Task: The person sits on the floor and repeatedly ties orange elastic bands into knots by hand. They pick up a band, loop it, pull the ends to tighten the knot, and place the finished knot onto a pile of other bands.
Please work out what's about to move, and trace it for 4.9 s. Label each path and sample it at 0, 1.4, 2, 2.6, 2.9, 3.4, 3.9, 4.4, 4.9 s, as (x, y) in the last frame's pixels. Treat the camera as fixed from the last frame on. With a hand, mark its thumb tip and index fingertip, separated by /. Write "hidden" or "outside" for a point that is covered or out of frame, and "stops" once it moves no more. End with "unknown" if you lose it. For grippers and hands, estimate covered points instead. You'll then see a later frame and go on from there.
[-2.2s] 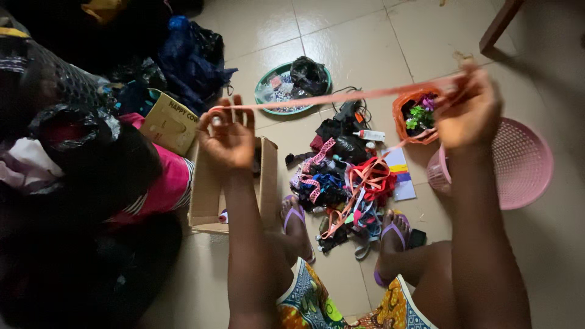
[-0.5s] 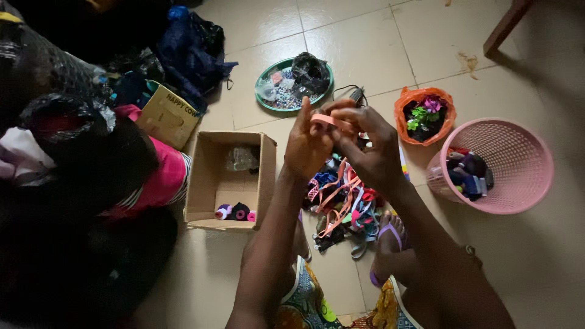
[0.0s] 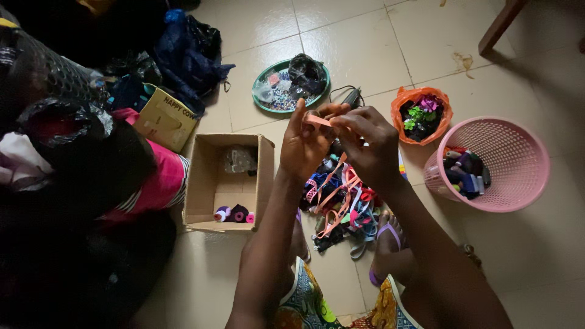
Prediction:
peach-orange elastic band: (317, 120) (315, 108) (342, 114) (351, 81) (326, 118) (322, 127) (325, 127) (317, 126) (310, 123)
left hand: (298, 100)/(336, 107) (300, 105)/(319, 98) (337, 123)/(337, 116) (225, 104)/(236, 108) (242, 110)/(267, 110) (303, 107)/(325, 106) (313, 109)/(333, 111) (299, 107)/(323, 120) (292, 100)/(329, 106)
right hand: (336, 126)/(335, 117) (328, 135)/(322, 125) (356, 111)/(344, 112) (480, 72)/(475, 53) (397, 91)/(379, 95) (336, 125)/(331, 111) (327, 133)/(325, 119) (326, 137)/(323, 112) (325, 130)/(326, 126)

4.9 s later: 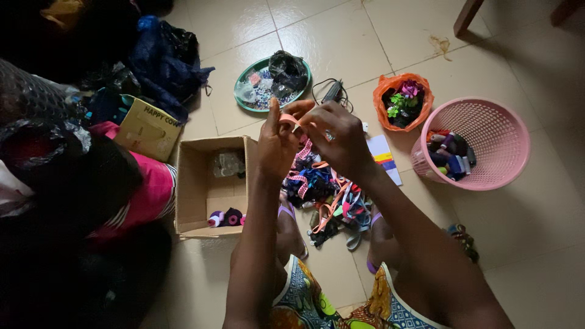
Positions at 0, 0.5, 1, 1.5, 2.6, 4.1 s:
peach-orange elastic band: (289, 121) (285, 114) (286, 108) (293, 104) (323, 78) (307, 120)
left hand: (270, 98)/(307, 102) (262, 103)/(280, 124) (266, 103)/(286, 103) (288, 109)/(299, 97) (185, 108)/(200, 102) (290, 102)/(321, 105)
right hand: (304, 126)/(305, 122) (304, 127)/(298, 116) (300, 132)/(297, 124) (309, 125)/(299, 120) (467, 53)/(466, 44) (314, 127)/(310, 114)

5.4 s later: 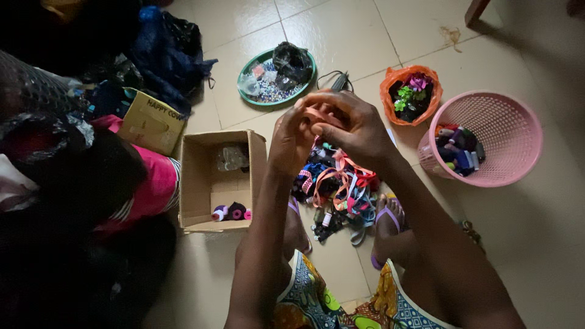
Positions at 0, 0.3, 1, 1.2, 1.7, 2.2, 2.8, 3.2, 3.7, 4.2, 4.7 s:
peach-orange elastic band: (314, 114) (310, 111) (301, 110) (299, 107) (294, 104) (303, 95) (325, 99) (331, 98) (326, 88) (298, 115) (305, 116)
left hand: (297, 105)/(316, 100) (296, 99)/(325, 95) (282, 94)/(304, 111) (282, 95)/(297, 118) (271, 96)/(291, 106) (297, 99)/(308, 86) (320, 112)/(322, 104) (321, 114)/(331, 117) (157, 120)/(167, 116) (280, 103)/(301, 103) (291, 101)/(316, 97)
right hand: (318, 127)/(312, 102) (325, 117)/(324, 108) (319, 121)/(315, 108) (320, 122)/(314, 109) (310, 130)/(306, 116) (320, 119)/(311, 113) (345, 96)/(329, 96) (366, 80)/(345, 78) (502, 47)/(495, 55) (322, 122)/(324, 111) (307, 125)/(305, 110)

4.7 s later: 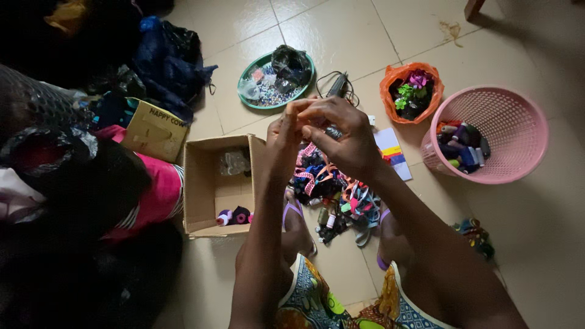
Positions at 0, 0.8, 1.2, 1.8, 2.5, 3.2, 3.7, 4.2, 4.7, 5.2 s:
peach-orange elastic band: (303, 122) (303, 126) (303, 122) (290, 122) (288, 115) (297, 100) (320, 107) (340, 93) (316, 108) (297, 118)
left hand: (290, 108)/(314, 102) (292, 104)/(309, 123) (288, 107)/(310, 125) (271, 103)/(310, 104) (266, 106)/(301, 105) (291, 108)/(305, 95) (314, 118)/(319, 110) (320, 127)/(326, 127) (203, 115)/(216, 114) (252, 103)/(263, 118)
right hand: (306, 131)/(303, 116) (309, 133)/(303, 118) (309, 136)/(302, 115) (307, 135)/(305, 121) (310, 133)/(302, 120) (315, 124)/(306, 119) (334, 107)/(323, 107) (385, 77)/(370, 69) (418, 91)/(415, 97) (368, 126)/(366, 124)

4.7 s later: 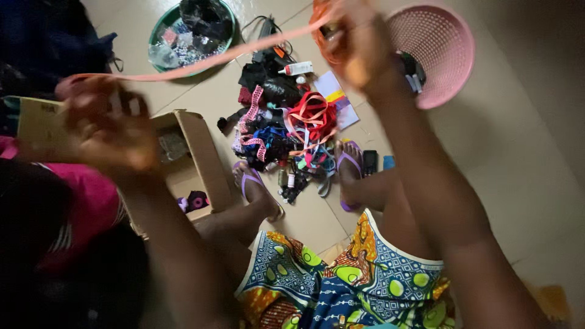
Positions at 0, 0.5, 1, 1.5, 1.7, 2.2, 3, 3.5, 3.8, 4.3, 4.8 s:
peach-orange elastic band: (219, 60) (204, 79) (165, 104) (156, 95) (197, 105) (257, 95) (222, 101) (220, 103) (222, 97) (226, 101) (224, 101)
left hand: (74, 106)/(93, 99) (140, 73)/(163, 89) (179, 79)/(193, 98) (114, 90)/(137, 92) (113, 99)/(135, 93) (218, 68)/(239, 70) (188, 87)/(205, 100) (185, 88)/(202, 99) (199, 86)/(209, 92) (205, 94)/(205, 91) (213, 105)/(208, 93)
right hand: (333, 9)/(332, 18) (288, 68)/(288, 66) (254, 95)/(254, 92) (331, 70)/(334, 70) (283, 105)/(277, 105) (297, 98)/(289, 86) (349, 138)/(361, 136) (357, 157)/(367, 152) (357, 158)/(363, 153) (361, 160)/(365, 155) (361, 134)/(360, 131)

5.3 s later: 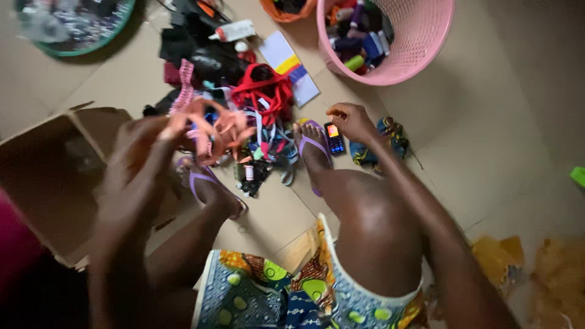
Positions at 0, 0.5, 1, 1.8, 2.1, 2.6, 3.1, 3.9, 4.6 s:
peach-orange elastic band: (208, 131) (139, 164) (121, 166) (102, 166) (100, 168) (102, 158) (89, 165) (76, 164) (80, 138)
left hand: (170, 136)/(181, 130) (93, 148)/(137, 118) (88, 132)/(145, 140) (71, 134)/(122, 157) (74, 134)/(125, 138) (83, 135)/(120, 128) (50, 132)/(97, 161) (45, 131)/(89, 170) (48, 129)/(90, 123)
right hand: (330, 117)/(327, 110) (159, 150)/(125, 137) (123, 204)/(73, 171) (121, 183)/(88, 180) (119, 186)/(86, 179) (108, 185)/(78, 176) (115, 193)/(84, 175) (123, 190)/(88, 176) (125, 178)/(109, 161)

